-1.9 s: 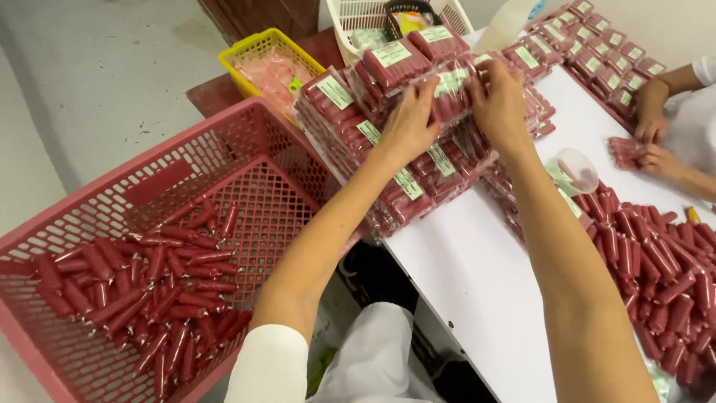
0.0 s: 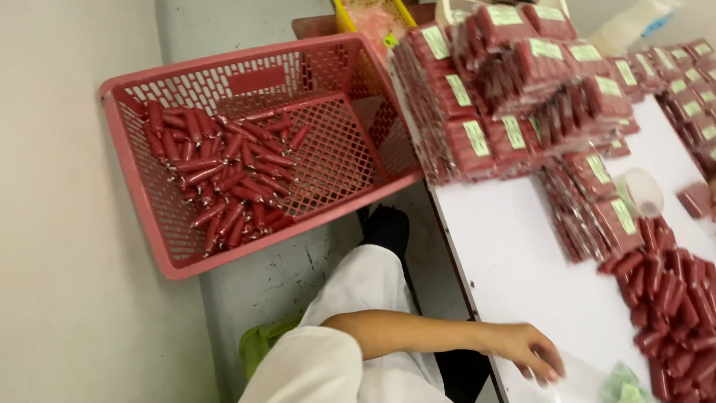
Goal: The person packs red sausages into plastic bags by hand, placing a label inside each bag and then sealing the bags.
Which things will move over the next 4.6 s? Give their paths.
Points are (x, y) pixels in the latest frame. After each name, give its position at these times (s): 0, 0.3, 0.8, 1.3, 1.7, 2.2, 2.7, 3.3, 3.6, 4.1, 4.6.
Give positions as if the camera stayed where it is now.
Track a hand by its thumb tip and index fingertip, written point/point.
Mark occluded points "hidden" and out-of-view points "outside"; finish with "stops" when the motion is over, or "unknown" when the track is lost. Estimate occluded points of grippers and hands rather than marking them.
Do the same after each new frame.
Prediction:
clear plastic bag: (568, 381) (480, 246) (310, 193) (144, 180) (120, 172) (126, 174) (121, 174) (121, 176) (124, 170) (131, 168) (139, 169)
small bunch of red sausages: hidden hidden hidden hidden hidden hidden hidden hidden hidden (268, 149) (238, 150)
left hand: (551, 375)/(560, 372) (458, 244)/(446, 244) (282, 180)/(282, 167) (171, 200)/(170, 198) (132, 209)/(127, 209) (136, 206)/(132, 207) (137, 206)/(134, 208) (139, 210)/(136, 212) (141, 205)/(139, 209) (151, 209)/(145, 209) (154, 208)/(150, 204)
right hand: (604, 372)/(611, 364) (482, 260)/(484, 254) (341, 200)/(341, 204) (286, 164)/(281, 154) (272, 154)/(270, 145) (216, 155)/(210, 143) (207, 144)/(195, 135) (239, 156)/(241, 148) (279, 150)/(284, 147) (264, 154)/(264, 151) (239, 155)/(233, 150)

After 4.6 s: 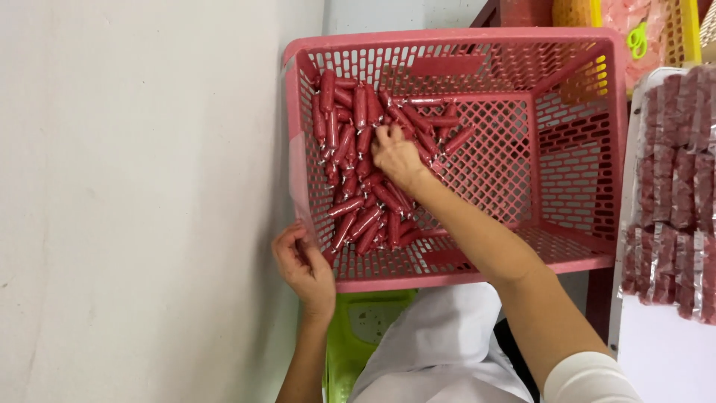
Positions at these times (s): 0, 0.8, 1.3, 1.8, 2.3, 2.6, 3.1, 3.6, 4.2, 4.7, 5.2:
clear plastic bag: (301, 185) outside outside outside outside outside outside outside outside outside outside
small bunch of red sausages: (387, 146) outside outside outside outside outside outside outside outside outside outside
single red sausage: hidden hidden hidden hidden hidden hidden hidden hidden (478, 149) (558, 189) outside
left hand: (305, 233)/(303, 231) outside outside outside outside outside outside outside (473, 166)/(486, 153) (558, 205)/(568, 169) outside
right hand: (386, 152)/(382, 144) outside outside outside outside outside outside outside outside outside outside

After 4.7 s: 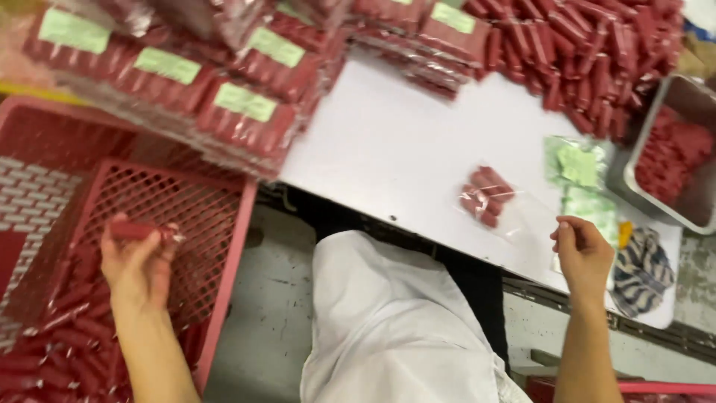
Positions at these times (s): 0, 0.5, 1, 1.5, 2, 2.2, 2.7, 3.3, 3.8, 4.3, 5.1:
clear plastic bag: (492, 198) (514, 200) (500, 202) (498, 199) (496, 191) (492, 190) (491, 196) (490, 195) (501, 198) (491, 199) (491, 201)
small bunch of red sausages: (487, 196) (509, 197) (498, 198) (492, 195) (495, 187) (491, 188) (490, 193) (490, 192) (500, 194) (490, 196) (489, 195)
single red sausage: (141, 232) (551, 262) (509, 217) (509, 213) hidden hidden hidden hidden hidden hidden hidden
light green paper label: hidden hidden hidden hidden hidden hidden hidden hidden (586, 166) (547, 197) (489, 250)
left hand: (158, 236)/(122, 217) (550, 261)/(548, 247) (487, 188)/(473, 179) (479, 184)/(471, 177) (532, 234)/(526, 200) (520, 211)/(527, 199) (478, 248)/(477, 247) (508, 224)/(510, 203) (506, 225)/(511, 217) (542, 236)/(527, 197) (492, 256)/(493, 250)
right hand: (566, 227)/(557, 221) (561, 272)/(564, 253) (502, 218)/(509, 215) (522, 228)/(526, 223) (524, 232)/(537, 237) (505, 203)/(512, 188) (466, 217)/(481, 190) (499, 235)/(500, 226) (564, 182)/(567, 181) (550, 218)/(556, 205) (491, 258)/(489, 262)

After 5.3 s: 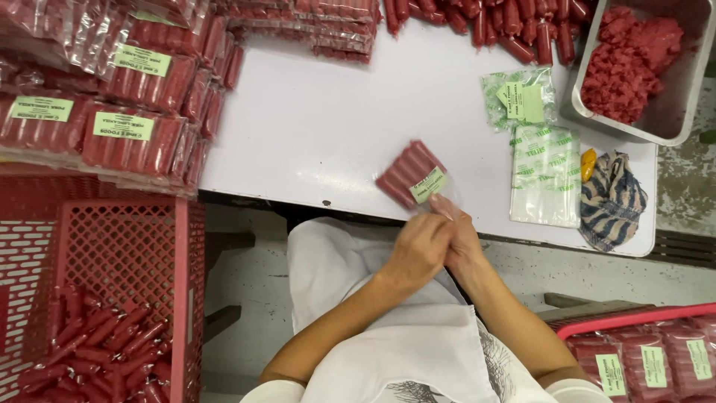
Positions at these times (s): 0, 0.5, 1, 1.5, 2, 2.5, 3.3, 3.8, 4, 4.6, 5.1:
clear plastic bag: (414, 178) (419, 179) (413, 186) (439, 191) (415, 198) (350, 171) (220, 117) (154, 63) (134, 59) hidden hidden
small bunch of red sausages: (411, 175) (417, 175) (409, 183) (439, 197) (414, 193) (350, 169) (222, 120) (154, 63) (134, 59) hidden hidden
light green paper label: (428, 186) (426, 184) (439, 188) (455, 193) hidden hidden (199, 110) (122, 53) (115, 47) hidden hidden
left hand: (448, 231)/(451, 227) (412, 200)/(409, 188) (455, 196)/(457, 193) (426, 164)/(421, 145) (396, 212)/(402, 215) (427, 163)/(420, 149) (253, 136)/(204, 103) (173, 87)/(171, 73) (282, 115)/(272, 100) (514, 222)/(525, 211) (147, 340)/(116, 337)
right hand: (428, 195)/(433, 206) (428, 196)/(425, 201) (430, 240)/(419, 233) (450, 168)/(465, 118) (435, 206)/(429, 205) (421, 180)/(422, 175) (262, 91)/(270, 73) (285, 178)/(285, 185) (448, 217)/(443, 211) (522, 213)/(524, 207) (382, 226)/(377, 217)

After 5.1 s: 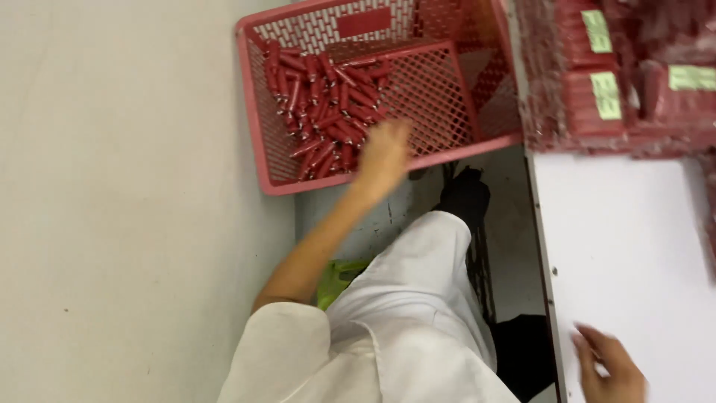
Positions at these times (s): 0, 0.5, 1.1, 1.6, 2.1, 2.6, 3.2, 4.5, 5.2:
double handful of red sausages: hidden hidden hidden hidden (312, 86) (329, 90) (368, 98) (657, 282) (666, 301)
left hand: (407, 150)/(409, 128) (296, 119)/(283, 121) (275, 91)/(267, 103) (278, 67)/(272, 77) (270, 50)/(278, 74) (301, 40)/(300, 66) (371, 55)/(356, 57) outside (709, 241)/(714, 224)
right hand: (576, 343)/(576, 334) (349, 130)/(346, 128) (274, 58)/(273, 45) (280, 74)/(277, 62) (307, 50)/(324, 51) (312, 51)/(328, 51) (366, 44)/(372, 48) (713, 262)/outside outside

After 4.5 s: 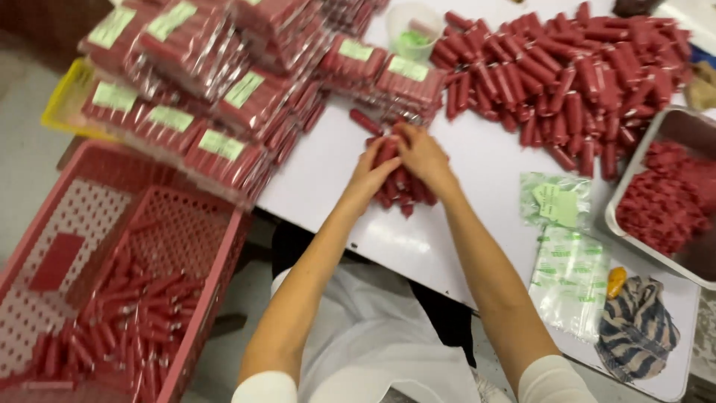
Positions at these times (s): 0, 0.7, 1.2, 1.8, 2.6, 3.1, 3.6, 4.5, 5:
double handful of red sausages: (399, 174) (420, 171) (385, 173) (364, 184) (364, 184) (364, 184) (364, 184) (364, 184) (346, 170)
double handful of red sausages: hidden hidden hidden hidden (143, 336) (125, 344) (61, 311) (342, 134) (327, 123)
left hand: (405, 152)/(389, 131) (385, 126)/(378, 113) (364, 131)/(364, 128) (159, 311)/(163, 303) (108, 343)/(114, 365) (92, 336)/(111, 341) (17, 295)/(39, 296) (337, 116)/(337, 118) (280, 260)/(286, 247)
right hand: (394, 137)/(393, 126) (457, 149)/(461, 140) (403, 153)/(403, 140) (240, 224)/(254, 227) (124, 318)/(163, 294) (94, 338)/(136, 322) (30, 310)/(80, 290) (346, 125)/(343, 122) (361, 180)/(384, 155)

